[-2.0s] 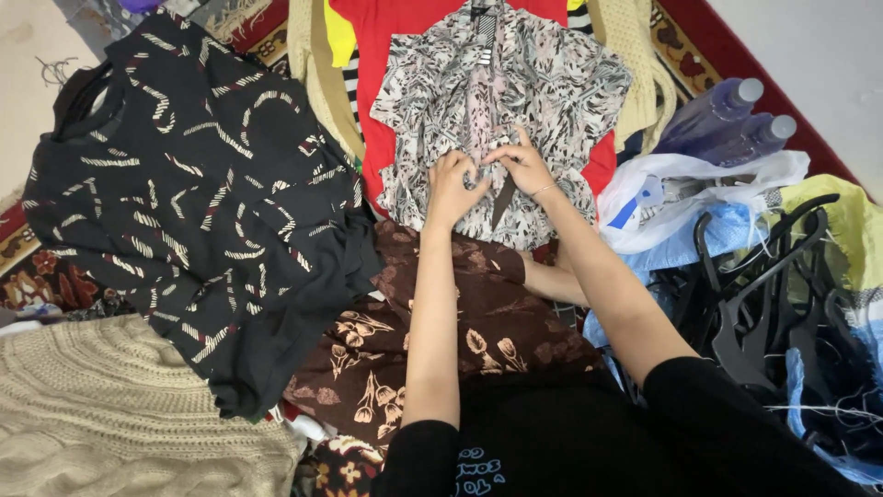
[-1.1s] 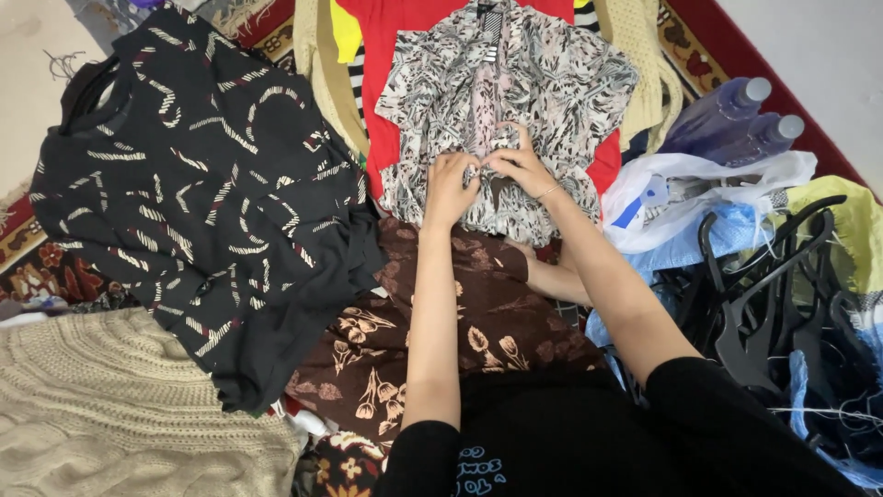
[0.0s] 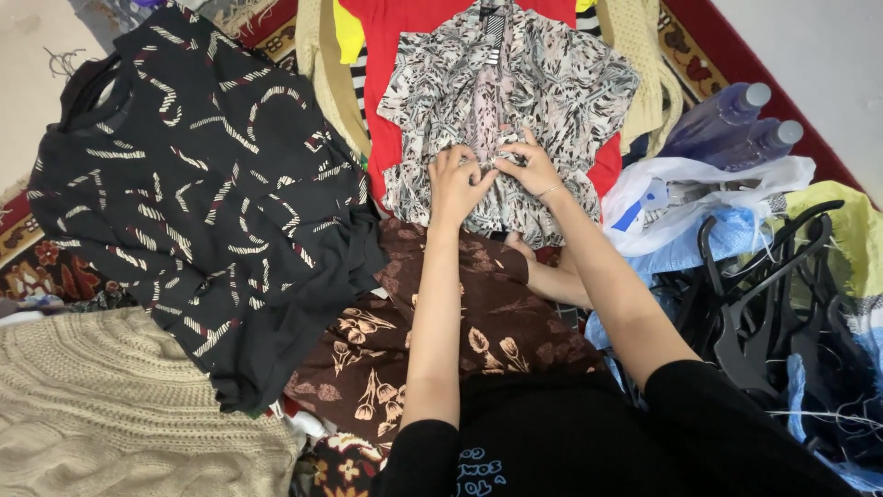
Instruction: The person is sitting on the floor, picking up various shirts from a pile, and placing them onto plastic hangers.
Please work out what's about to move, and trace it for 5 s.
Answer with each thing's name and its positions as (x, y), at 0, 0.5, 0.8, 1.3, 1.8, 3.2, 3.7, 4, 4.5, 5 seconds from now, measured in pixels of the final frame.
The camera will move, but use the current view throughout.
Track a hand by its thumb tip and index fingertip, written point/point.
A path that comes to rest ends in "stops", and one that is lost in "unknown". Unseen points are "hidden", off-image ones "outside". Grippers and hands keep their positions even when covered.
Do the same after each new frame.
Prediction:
left hand: (496, 173)/(474, 186) (483, 177)/(486, 174) (496, 168)/(479, 177) (487, 168)/(487, 161) stops

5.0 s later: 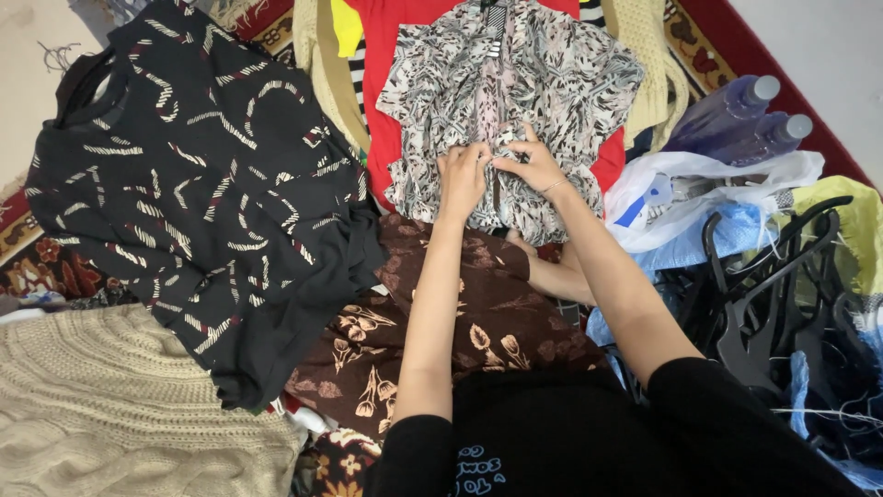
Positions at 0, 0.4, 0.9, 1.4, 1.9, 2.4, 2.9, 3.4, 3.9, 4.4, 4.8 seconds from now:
left hand: (489, 156)/(488, 156) (494, 155)/(494, 153) (495, 160)/(493, 158) (492, 156)/(492, 156) (492, 155)/(493, 155) (485, 152)/(491, 146) (509, 188)/(487, 176) (478, 165)/(482, 156) (476, 170)/(479, 156) (491, 171)/(483, 172) (486, 173)/(482, 166)
right hand: (494, 165)/(497, 152) (496, 159)/(500, 150) (497, 163)/(503, 152) (497, 162)/(504, 152) (499, 156)/(506, 153) (509, 142)/(511, 146) (516, 134)/(513, 132) (518, 145)/(498, 148) (494, 164)/(484, 145) (501, 161)/(491, 158) (491, 164)/(493, 159)

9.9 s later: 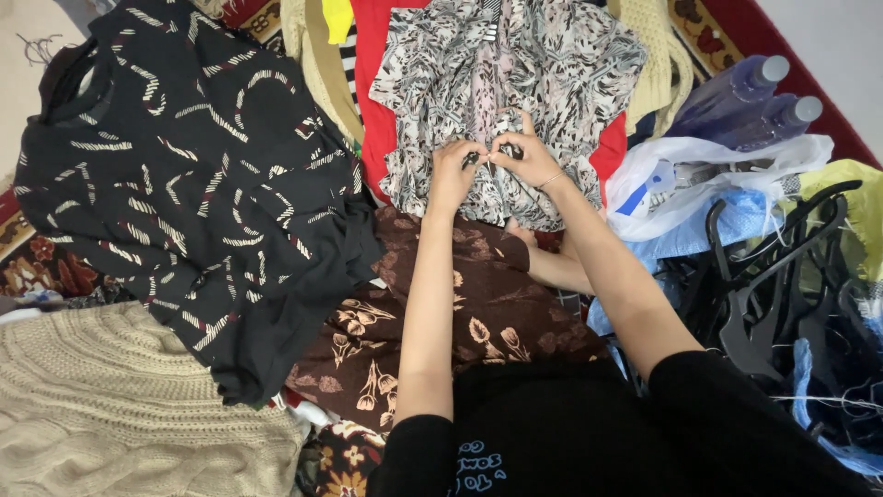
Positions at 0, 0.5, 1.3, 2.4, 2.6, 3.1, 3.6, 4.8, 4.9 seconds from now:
left hand: (489, 158)/(487, 155) (488, 155)/(489, 156) (488, 148)/(487, 146) (478, 157)/(490, 148) (475, 159)/(489, 148) (477, 156)/(490, 148) (475, 157)/(489, 151) (448, 142)/(445, 149) (440, 148)/(445, 157)
right hand: (489, 160)/(492, 153) (492, 159)/(495, 151) (489, 157)/(493, 148) (492, 153)/(493, 147) (493, 155)/(493, 147) (494, 148)/(493, 142) (493, 153)/(493, 142) (491, 156)/(502, 149) (506, 171)/(503, 154)

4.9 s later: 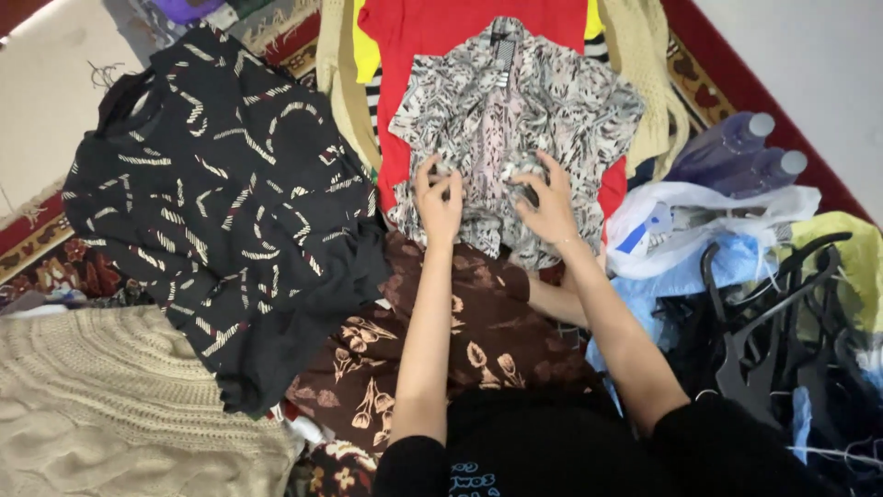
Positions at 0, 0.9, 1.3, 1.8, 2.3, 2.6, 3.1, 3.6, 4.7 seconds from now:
black and white patterned shirt: (508, 141) (502, 154) (509, 154) (512, 154) (516, 155) (516, 164) stops
left hand: (455, 171)/(460, 180) (425, 116)/(409, 86) (431, 117)/(417, 91) (478, 144)/(439, 101) (451, 87)/(400, 57) (486, 145)/(478, 128) (661, 343)/(665, 323) (720, 440)/(744, 434) (709, 408)/(761, 391)
right hand: (517, 198)/(515, 181) (534, 122)/(557, 98) (604, 108)/(622, 67) (563, 79)/(585, 57) (564, 106)/(574, 95) (565, 213)/(570, 196) (712, 312)/(742, 295) (780, 452)/(797, 440) (745, 441)/(774, 435)

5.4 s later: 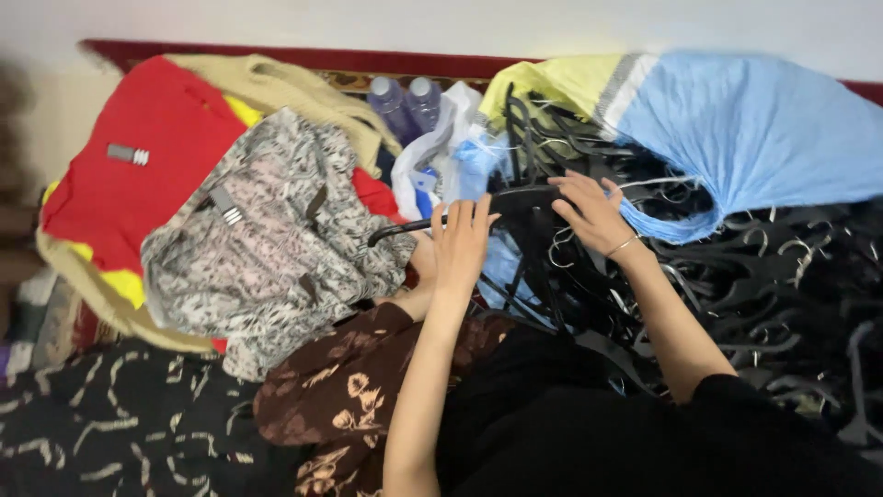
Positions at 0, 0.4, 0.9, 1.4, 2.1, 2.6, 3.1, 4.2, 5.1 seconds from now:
black and white patterned shirt: (269, 242) (269, 242) (269, 242) (279, 251) (300, 241) (277, 256) (261, 259) stops
black plastic hanger: (521, 197) (403, 205) (245, 310) (234, 242) (232, 216) (209, 240) (159, 234) (183, 218) (173, 249)
left hand: (501, 213)/(487, 194) (394, 226)/(374, 213) (265, 317)/(240, 314) (180, 327)/(136, 345) (178, 298)/(159, 303) (167, 303)/(141, 303) (210, 304)/(211, 297) (93, 297)/(25, 298) (153, 249)/(133, 240)
right hand: (555, 203)/(558, 201) (517, 203)/(529, 178) (323, 277)/(327, 256) (302, 240)/(320, 226) (306, 217)/(323, 212) (279, 238)/(300, 231) (237, 229)/(259, 222) (268, 212)/(274, 212) (250, 238)/(260, 230)

